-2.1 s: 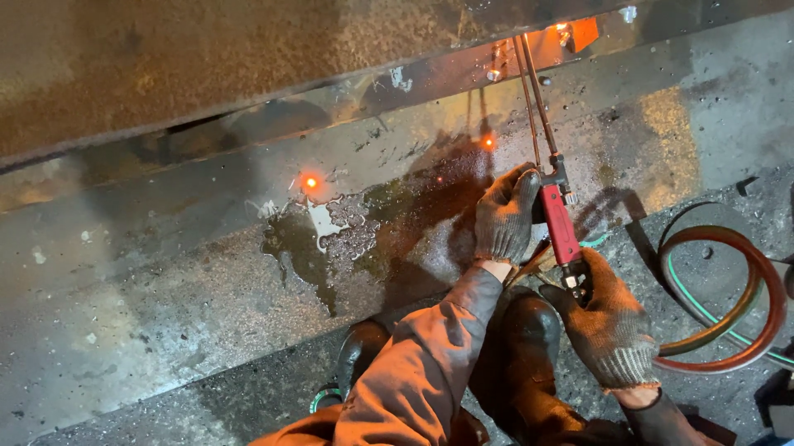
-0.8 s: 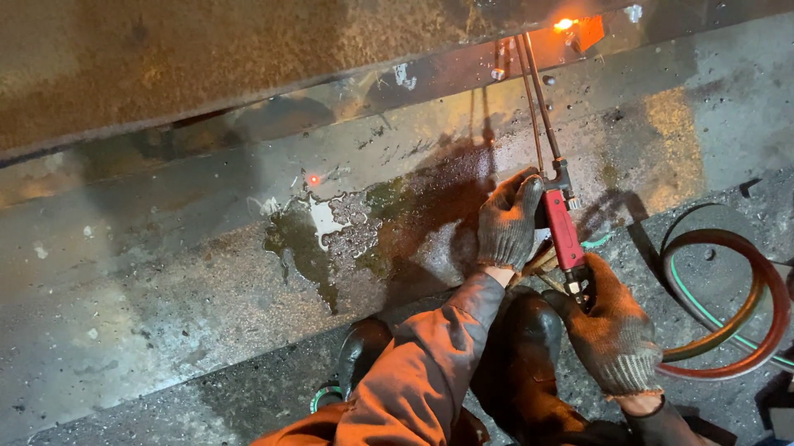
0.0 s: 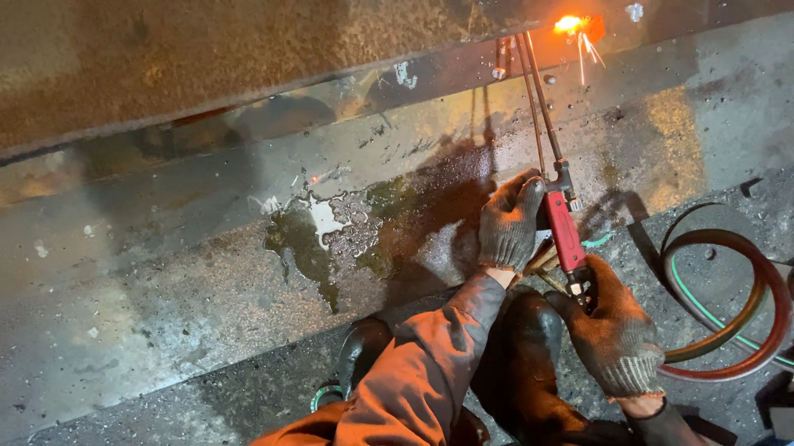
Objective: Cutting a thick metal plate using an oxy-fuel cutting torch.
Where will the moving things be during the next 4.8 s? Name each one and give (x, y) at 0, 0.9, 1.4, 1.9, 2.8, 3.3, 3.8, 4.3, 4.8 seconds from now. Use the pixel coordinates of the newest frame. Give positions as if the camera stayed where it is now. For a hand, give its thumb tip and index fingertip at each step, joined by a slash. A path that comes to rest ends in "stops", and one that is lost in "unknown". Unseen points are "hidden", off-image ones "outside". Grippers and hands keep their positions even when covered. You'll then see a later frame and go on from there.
oxy-fuel cutting torch with red handle: (560, 217) (563, 218) (566, 215) (570, 213) (574, 206) (570, 206) (571, 206) (570, 205) (564, 203)
left hand: (537, 185)/(537, 176) (539, 187)/(539, 177) (542, 183)/(544, 173) (548, 182)/(547, 172) (562, 171)/(573, 169) (561, 168)/(564, 169) (574, 168)/(572, 162) (565, 167)/(562, 156) (564, 168)/(557, 150)
right hand: (552, 300)/(581, 258) (553, 299)/(586, 259) (554, 298)/(582, 262) (561, 299)/(593, 263) (565, 290)/(595, 260) (552, 289)/(582, 262) stops

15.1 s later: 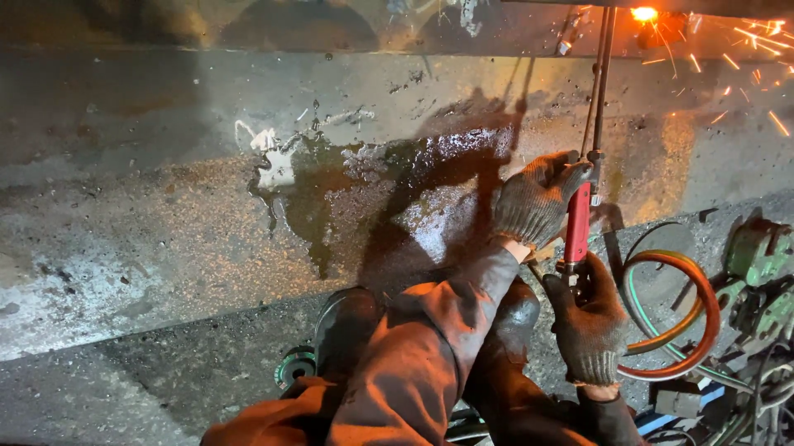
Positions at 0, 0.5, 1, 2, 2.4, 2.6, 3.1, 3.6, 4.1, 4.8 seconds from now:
oxy-fuel cutting torch with red handle: (579, 204) (578, 206) (576, 208) (575, 212) (576, 212) (576, 211) (574, 213) (574, 215) stops
left hand: (590, 170)/(572, 162) (587, 174)/(571, 166) (583, 173)/(568, 167) (581, 178)/(566, 172) (582, 179)/(567, 172) (580, 177)/(565, 172) (579, 178)/(565, 173) (577, 179)/(562, 174) (579, 181)/(564, 176) (579, 186)/(563, 177)

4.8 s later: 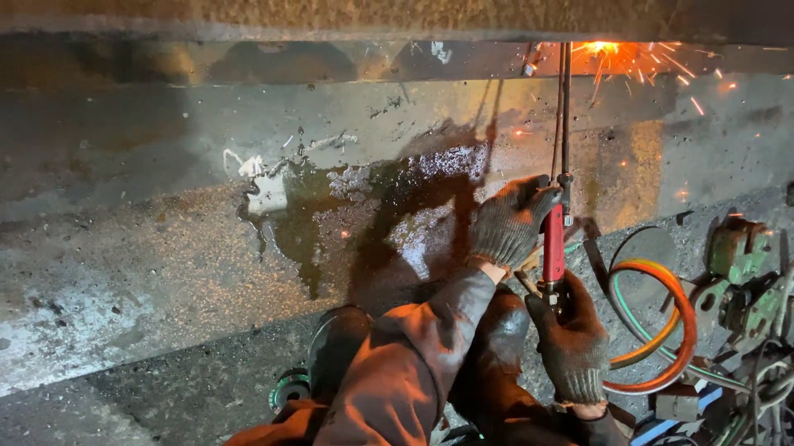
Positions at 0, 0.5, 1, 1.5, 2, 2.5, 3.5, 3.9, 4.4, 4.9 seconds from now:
oxy-fuel cutting torch with red handle: (555, 225) (557, 223) (557, 224) (560, 220) (564, 206) (565, 198) (575, 190) (578, 192) (649, 192) (652, 191)
left hand: (558, 193)/(543, 185) (557, 193)/(546, 184) (554, 192)/(547, 184) (559, 187)/(552, 178) (558, 175)/(551, 164) (556, 166)/(552, 155) (569, 151)/(566, 145) (575, 154)/(560, 143) (681, 138)/(663, 104) (697, 134)/(681, 104)
right hand: (534, 299)/(561, 271) (537, 300)/(558, 275) (537, 299)/(567, 271) (540, 295)/(570, 267) (544, 281)/(575, 254) (546, 273)/(579, 245) (556, 264)/(591, 237) (562, 264)/(591, 237) (647, 243)/(637, 225) (668, 240)/(640, 227)

